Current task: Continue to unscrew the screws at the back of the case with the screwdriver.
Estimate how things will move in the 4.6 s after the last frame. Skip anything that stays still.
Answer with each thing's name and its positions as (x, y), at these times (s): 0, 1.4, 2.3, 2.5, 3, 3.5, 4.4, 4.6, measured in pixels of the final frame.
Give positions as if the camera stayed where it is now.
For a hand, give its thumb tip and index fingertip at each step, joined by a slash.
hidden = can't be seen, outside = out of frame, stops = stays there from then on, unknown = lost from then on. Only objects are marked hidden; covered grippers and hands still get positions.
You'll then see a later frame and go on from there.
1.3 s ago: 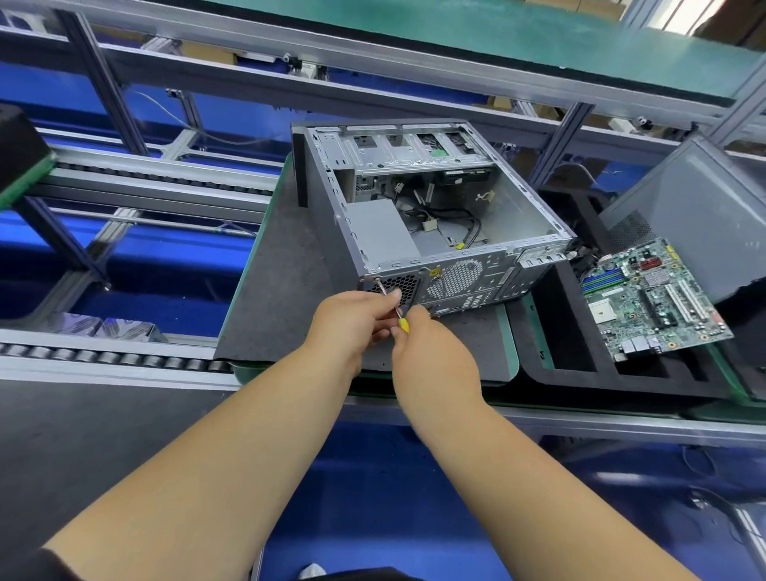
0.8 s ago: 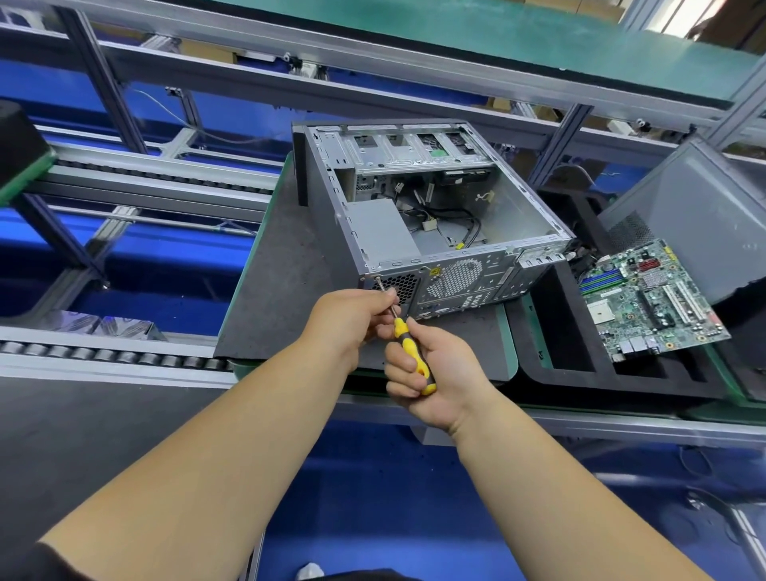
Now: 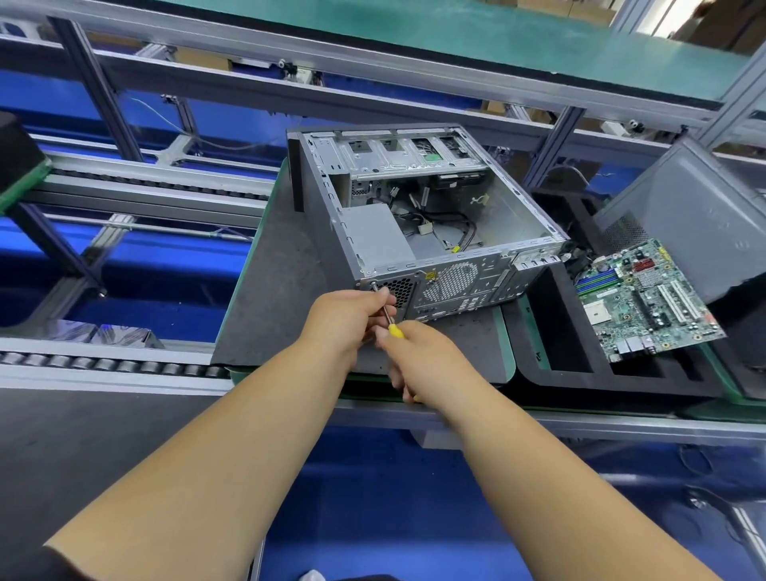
right hand: (382, 323)/(382, 349) (396, 325)/(377, 346) (376, 330)/(391, 352) (401, 331)/(375, 352) (384, 344)/(403, 346) (394, 336)/(380, 355) (409, 325)/(385, 353) (403, 327)/(386, 351)

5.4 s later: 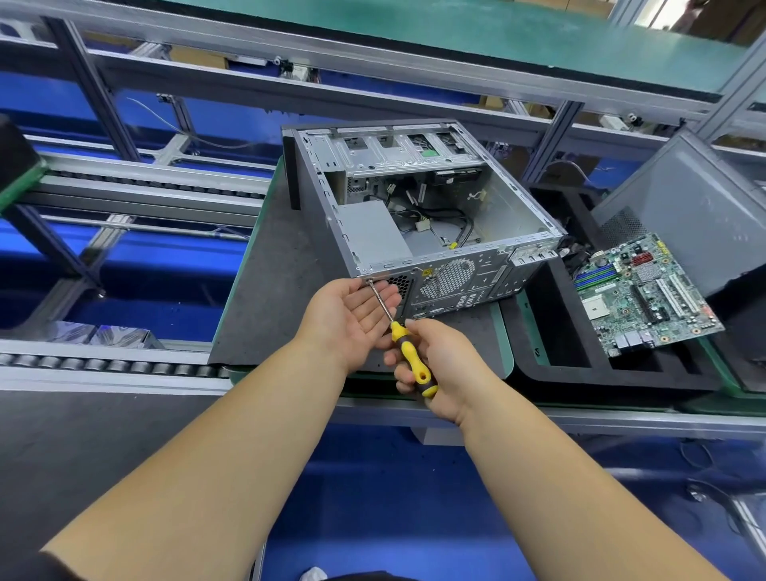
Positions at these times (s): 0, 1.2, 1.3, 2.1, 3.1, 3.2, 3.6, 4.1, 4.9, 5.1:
yellow and black screwdriver: (401, 337) (396, 336) (396, 336) (397, 337) (398, 332) (400, 333) (461, 312) (575, 307) (581, 294) (554, 266)
left hand: (365, 283)/(391, 285) (372, 285)/(387, 286) (372, 286)/(387, 285) (374, 283)/(383, 285) (370, 284)/(380, 286) (370, 285)/(379, 286) (407, 288)/(415, 291) (539, 313)/(555, 319) (518, 265)/(521, 247) (450, 268)/(432, 213)
right hand: (402, 321)/(380, 342) (389, 328)/(383, 346) (389, 328)/(384, 343) (398, 321)/(379, 350) (381, 334)/(411, 335) (384, 336)/(413, 336) (454, 311)/(451, 322) (545, 310)/(548, 311) (565, 300)/(565, 294) (539, 263)/(531, 257)

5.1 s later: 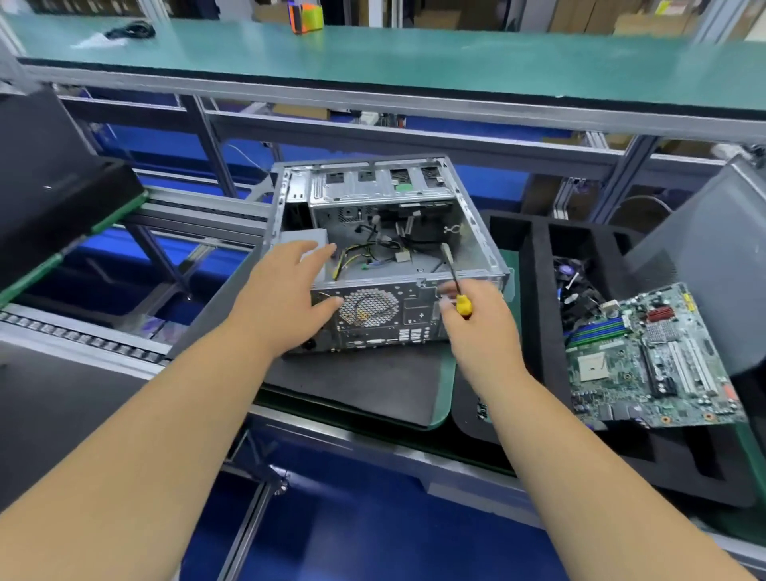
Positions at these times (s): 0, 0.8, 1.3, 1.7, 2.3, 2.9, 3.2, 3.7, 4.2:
yellow and black screwdriver: (463, 305) (386, 312) (391, 345) (397, 356) (317, 445) (277, 465) stops
open grey computer case: (377, 249) (375, 262) (376, 287) (373, 299) (357, 311) stops
left hand: (340, 296)/(331, 242) (262, 312)/(271, 267) (246, 358)/(266, 295) (243, 370)/(264, 308) (235, 412)/(240, 403) (270, 419)/(278, 413) (272, 415)/(273, 413) stops
right hand: (445, 301)/(438, 293) (365, 306)/(385, 291) (372, 339)/(391, 319) (377, 349)/(395, 329) (318, 453)/(322, 447) (277, 467)/(274, 463) stops

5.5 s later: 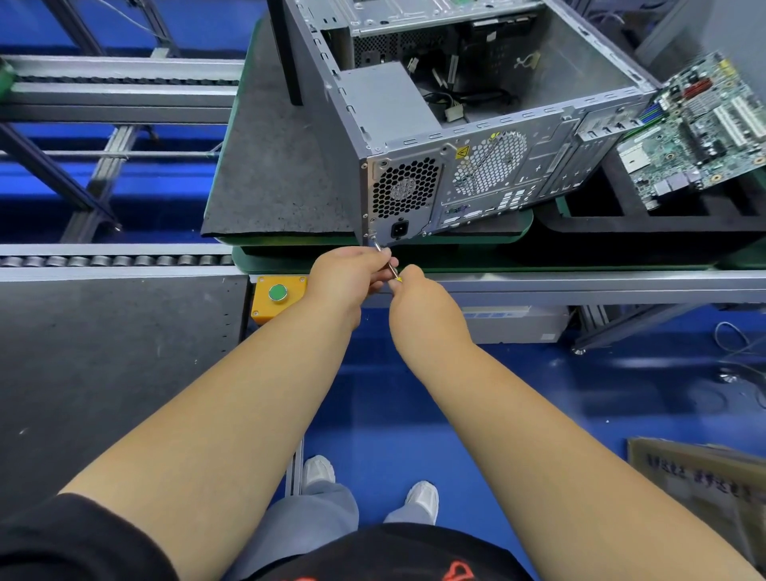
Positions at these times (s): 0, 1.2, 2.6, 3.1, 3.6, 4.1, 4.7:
yellow and black screwdriver: (399, 279) (396, 295) (401, 287) (396, 294) (397, 290) (395, 291) (402, 286)
left hand: (385, 253)/(391, 256) (373, 238)/(385, 245) stops
right hand: (396, 289)/(401, 291) (391, 284)/(382, 296) (393, 286)/(390, 300) (399, 284)/(382, 307) (386, 290)/(391, 304) (396, 283)/(383, 309) (385, 284)/(403, 306)

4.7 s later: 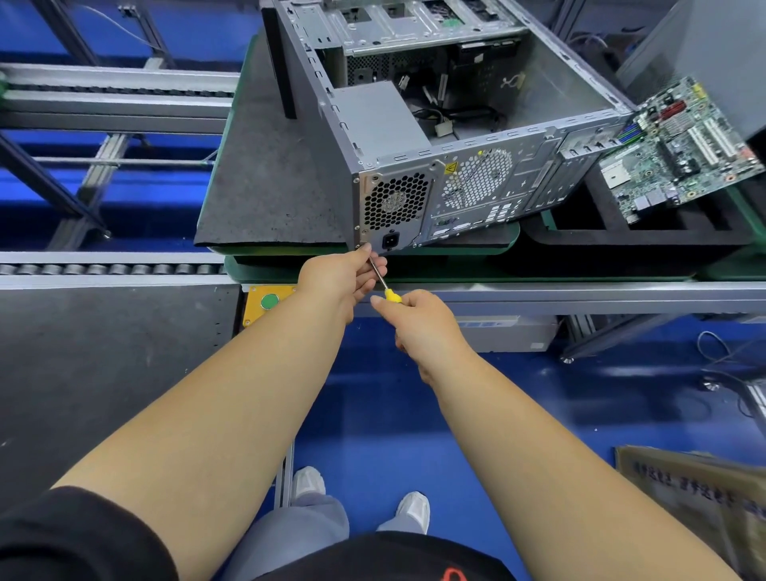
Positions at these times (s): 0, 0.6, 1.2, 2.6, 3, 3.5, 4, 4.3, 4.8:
right hand: (376, 294)/(394, 315) (384, 293)/(389, 311) (390, 290)/(374, 315) (393, 296)/(377, 316) (382, 301)/(395, 307) (388, 297)/(371, 316) (384, 301)/(399, 311) (380, 298)/(395, 308) (393, 296)/(370, 312)

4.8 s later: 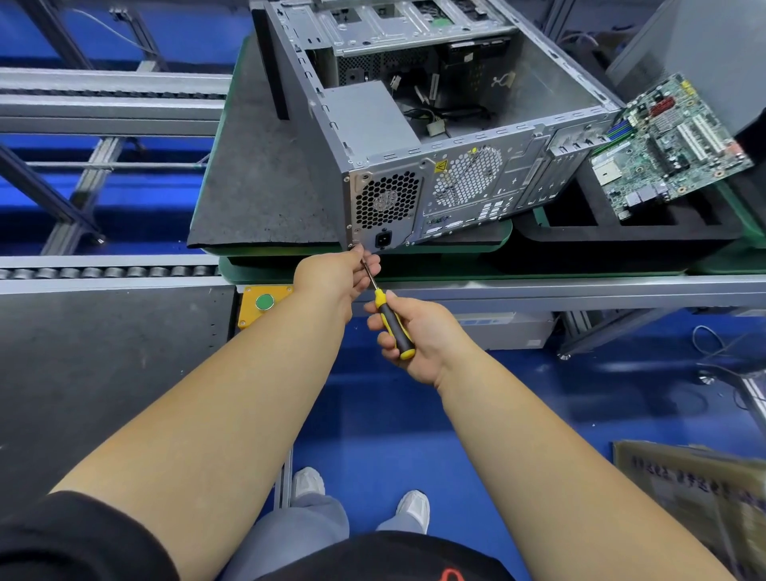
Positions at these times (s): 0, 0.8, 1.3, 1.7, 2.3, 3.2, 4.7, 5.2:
right hand: (386, 294)/(364, 310) (374, 290)/(383, 297) (389, 296)/(368, 315) (378, 300)/(394, 309) (393, 292)/(367, 320) (379, 299)/(397, 296) (363, 300)/(379, 304) (379, 290)/(366, 314)

